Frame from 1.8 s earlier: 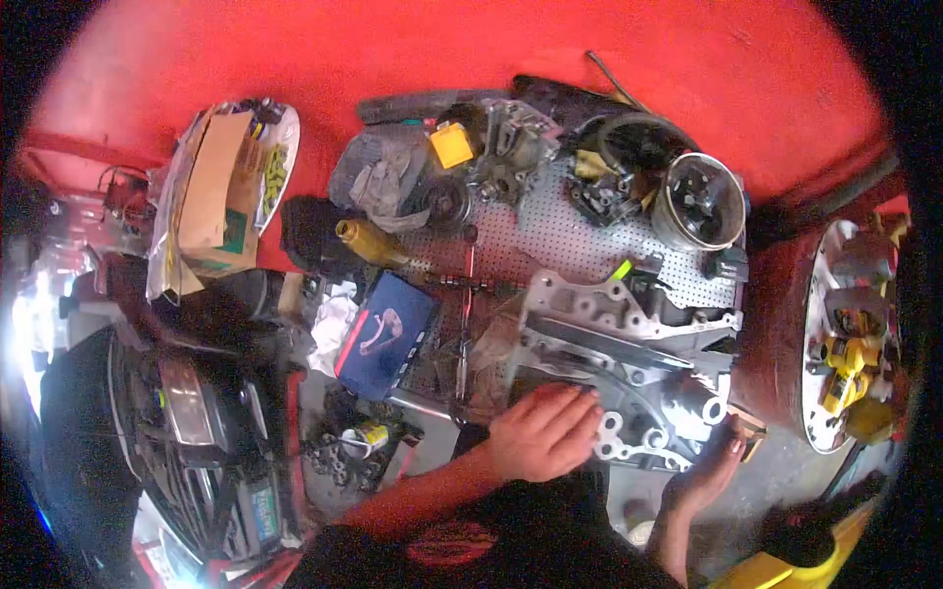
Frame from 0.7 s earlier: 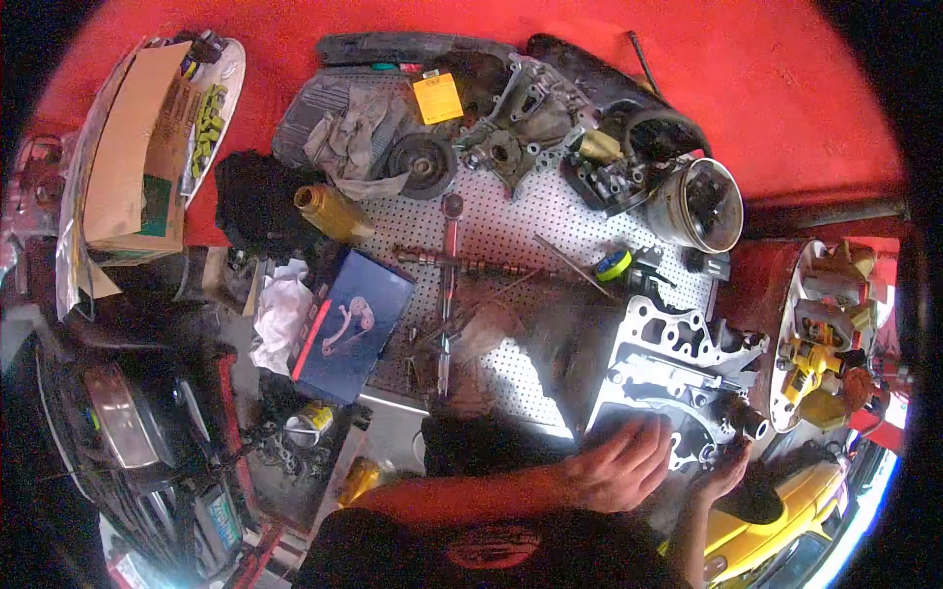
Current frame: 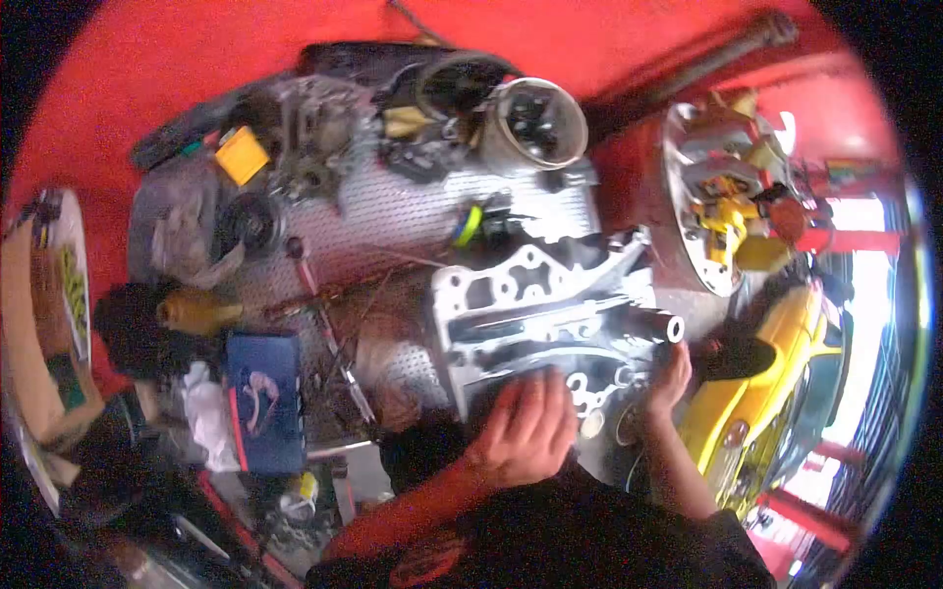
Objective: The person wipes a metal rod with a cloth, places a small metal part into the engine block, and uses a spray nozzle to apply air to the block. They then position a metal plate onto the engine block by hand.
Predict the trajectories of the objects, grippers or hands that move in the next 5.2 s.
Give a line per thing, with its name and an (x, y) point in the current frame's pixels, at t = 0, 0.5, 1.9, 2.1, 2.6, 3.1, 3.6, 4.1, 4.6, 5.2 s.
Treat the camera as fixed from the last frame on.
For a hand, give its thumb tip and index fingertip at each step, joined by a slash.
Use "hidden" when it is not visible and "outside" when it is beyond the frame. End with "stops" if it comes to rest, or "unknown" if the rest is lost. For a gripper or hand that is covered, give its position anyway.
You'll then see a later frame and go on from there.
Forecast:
curved timing chain guide arm: (569, 352) (554, 358) (581, 336) (574, 330) (571, 325) (566, 333) (584, 326) (625, 308) hidden hidden
left hand: (568, 415)/(558, 394) (573, 410)/(563, 390) (565, 425)/(555, 397) (568, 428)/(561, 399) (328, 269)/(305, 232) (344, 210)/(332, 166) (356, 218)/(345, 177) (360, 388)/(331, 370) (340, 409)/(312, 397) (336, 409)/(309, 402)
right hand: (662, 357)/(674, 338) (681, 345)/(659, 334) (673, 351)/(674, 332) (682, 349)/(669, 330) (683, 340)/(661, 327) (682, 343)/(663, 331) (683, 343)/(668, 326) (690, 336)/(683, 316) (707, 332)/(706, 310) (691, 331)/(684, 307)

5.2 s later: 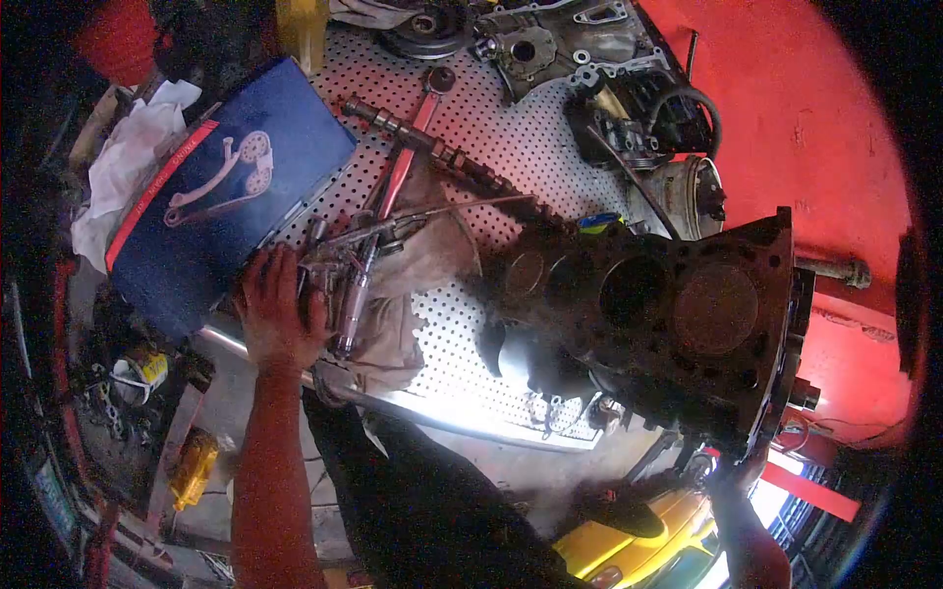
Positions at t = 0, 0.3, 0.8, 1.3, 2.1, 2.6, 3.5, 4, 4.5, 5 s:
curved timing chain guide arm: hidden hidden (752, 380) (736, 383) (730, 358) (742, 369) (728, 367) (724, 378) (742, 380) (715, 394)
left hand: (316, 292)/(288, 249) (317, 293)/(288, 249) (318, 293)/(290, 257) (324, 290)/(299, 255) (319, 297)/(300, 270) (322, 293)/(298, 266) (369, 293)/(354, 234) (753, 467)/(766, 441) (741, 460)/(753, 437) (743, 479)/(759, 433)
right hand: (759, 433)/(754, 413) (756, 435)/(750, 421) (750, 445)/(742, 430) (741, 445)/(737, 426) (741, 431)/(737, 421) (752, 432)/(741, 423) (741, 432)/(736, 419) (746, 435)/(737, 422) (758, 432)/(746, 422) (735, 445)/(725, 429)

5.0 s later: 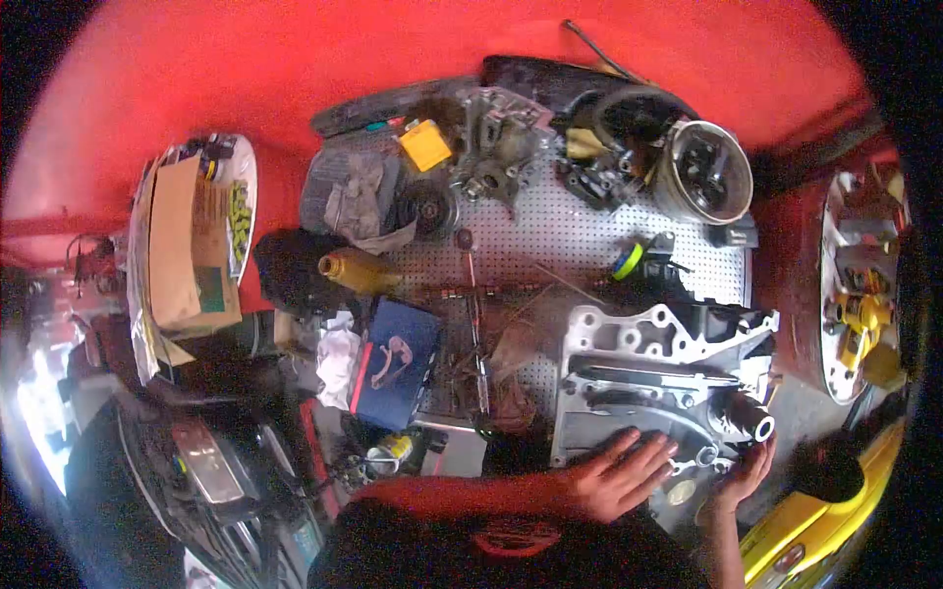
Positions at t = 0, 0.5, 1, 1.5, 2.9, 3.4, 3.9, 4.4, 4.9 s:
curved timing chain guide arm: (673, 415) (684, 412) (667, 413) (666, 421) (658, 426) stops
left hand: (638, 498)/(663, 462) (625, 502)/(655, 468) (615, 512)/(643, 496) (604, 445)/(614, 434) (548, 475)/(528, 433) (451, 474)/(456, 468) (459, 465)/(453, 457) (483, 496)/(484, 488) (538, 535)/(535, 528)
right hand: (763, 446)/(758, 427) (756, 449)/(769, 432) (761, 443)/(756, 426) (761, 444)/(752, 427) (762, 435)/(756, 421) (625, 512)/(633, 501) (586, 556)/(592, 549) (613, 556)/(613, 544) (651, 542)/(631, 530)

